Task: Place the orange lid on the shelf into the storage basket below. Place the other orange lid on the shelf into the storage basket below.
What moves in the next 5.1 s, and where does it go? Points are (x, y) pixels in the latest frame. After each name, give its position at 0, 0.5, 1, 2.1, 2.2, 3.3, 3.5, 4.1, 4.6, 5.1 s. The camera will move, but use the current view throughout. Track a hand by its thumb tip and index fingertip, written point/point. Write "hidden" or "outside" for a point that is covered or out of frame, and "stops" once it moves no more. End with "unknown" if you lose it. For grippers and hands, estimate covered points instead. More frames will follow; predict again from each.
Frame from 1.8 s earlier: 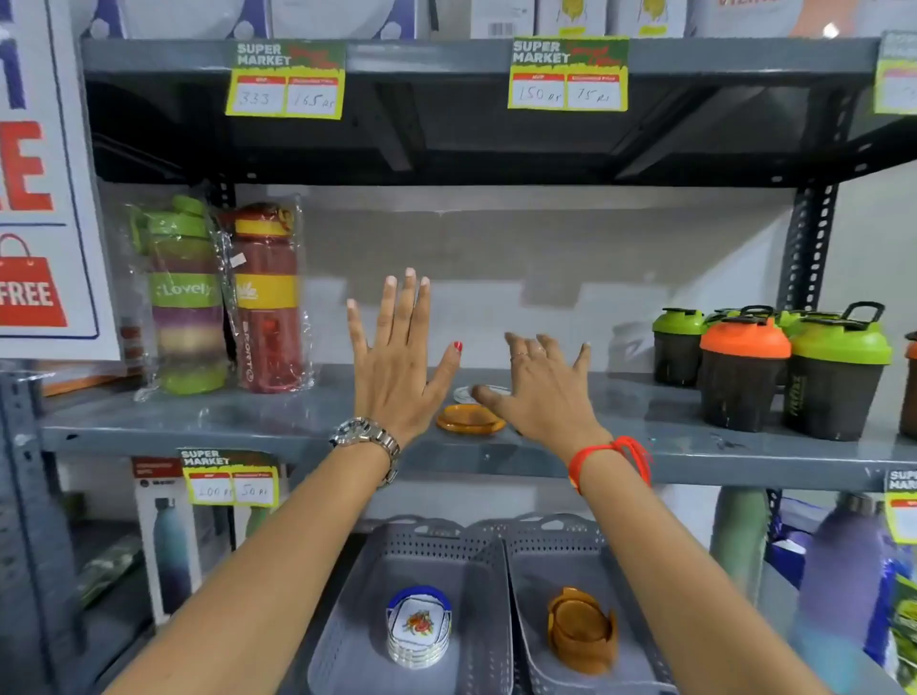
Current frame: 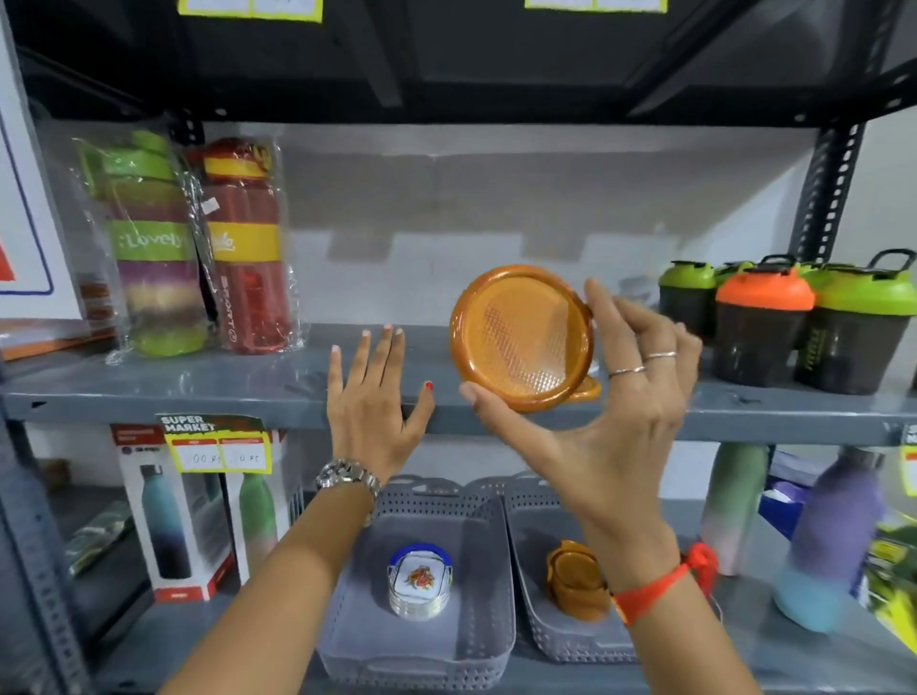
round orange lid: (521, 338) (566, 545) (567, 566) (582, 565) (582, 565) (582, 565) (582, 565) hidden hidden hidden
round orange lid: hidden (560, 386) (560, 386) (554, 381) (552, 379) (521, 271) (521, 373) (574, 547) (569, 562) (573, 564)
right hand: (474, 377)/(587, 288) (542, 553)/(594, 535) (555, 569)/(600, 564) (531, 375)/(597, 377) (528, 375)/(586, 379) (474, 307)/(572, 235) (483, 406)/(561, 337) (548, 555)/(582, 553) (558, 568)/(589, 568) (527, 471)/(536, 468)

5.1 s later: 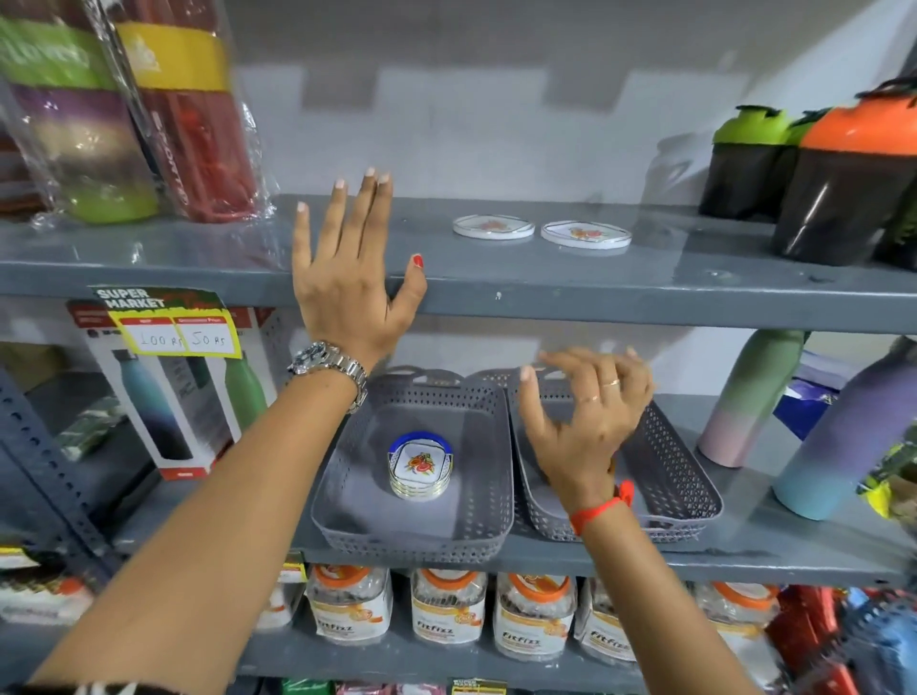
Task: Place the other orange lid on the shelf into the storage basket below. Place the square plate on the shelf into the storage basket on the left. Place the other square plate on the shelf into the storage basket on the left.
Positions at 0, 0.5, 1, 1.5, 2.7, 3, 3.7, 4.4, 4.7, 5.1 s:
small white plate with square floral design: (493, 226) (486, 226) (479, 182) (530, 34) (423, 465) (405, 467) (408, 459) stops
small white plate with square floral design: (585, 234) (585, 234) (585, 234) (585, 234) (585, 234) (585, 234) (585, 234) (585, 234) (585, 234) (566, 231)
left hand: (413, 245)/(376, 174) (412, 248)/(379, 180) (412, 252)/(380, 188) (415, 251)/(383, 198) (411, 249)/(380, 190) (413, 250)/(379, 184) (413, 251)/(381, 185) (415, 251)/(388, 194) (415, 250)/(386, 186) (415, 252)/(385, 185)
right hand: (537, 359)/(547, 355) (469, 221)/(520, 194) (456, 206)/(510, 163) (464, 129)/outside (395, 488)/(435, 475) (386, 489)/(430, 458) (398, 496)/(425, 413) (502, 284)/(489, 282) (543, 233)/(575, 198) (534, 235)/(589, 201)

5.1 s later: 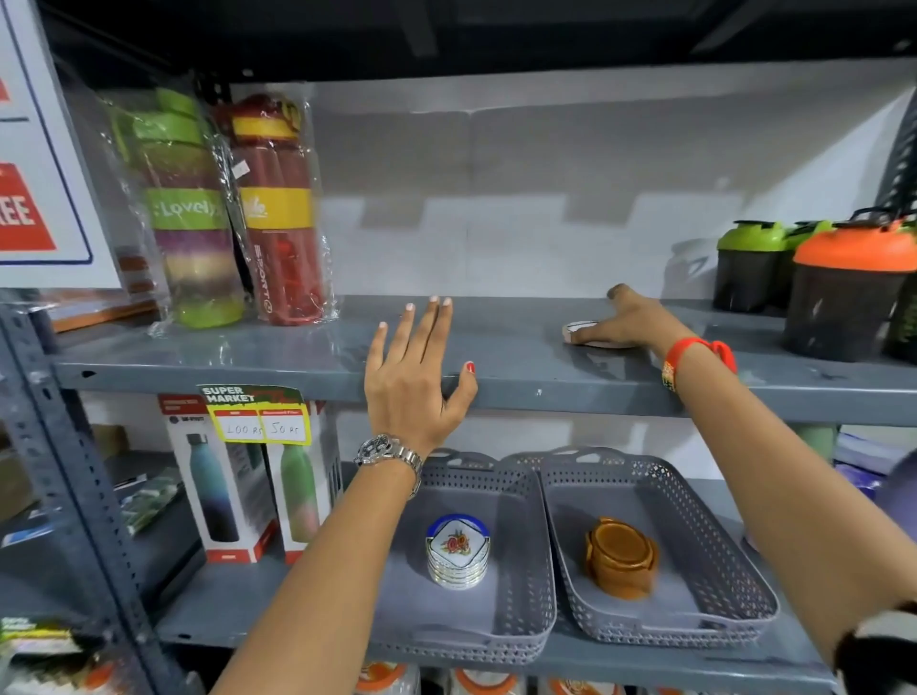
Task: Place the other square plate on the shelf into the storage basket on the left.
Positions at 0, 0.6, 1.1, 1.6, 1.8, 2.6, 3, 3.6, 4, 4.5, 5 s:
small white plate with square floral design: (595, 334) (571, 287) (633, 159) (546, 396) (492, 534) (445, 536) (442, 531) (447, 535) (455, 533) (466, 533) (466, 533)
left hand: (465, 354)/(441, 299) (465, 355)/(443, 307) (465, 360)/(433, 325) (465, 340)/(442, 308) stops
right hand: (564, 334)/(611, 303) (519, 332)/(597, 221) (494, 295)/(636, 167) (480, 493)/(557, 354) (461, 571)/(503, 494) (422, 566)/(469, 501) (435, 581)/(454, 507) (428, 574)/(459, 516) (430, 558)/(473, 484) (582, 555)/(616, 523) (596, 564)/(610, 539)

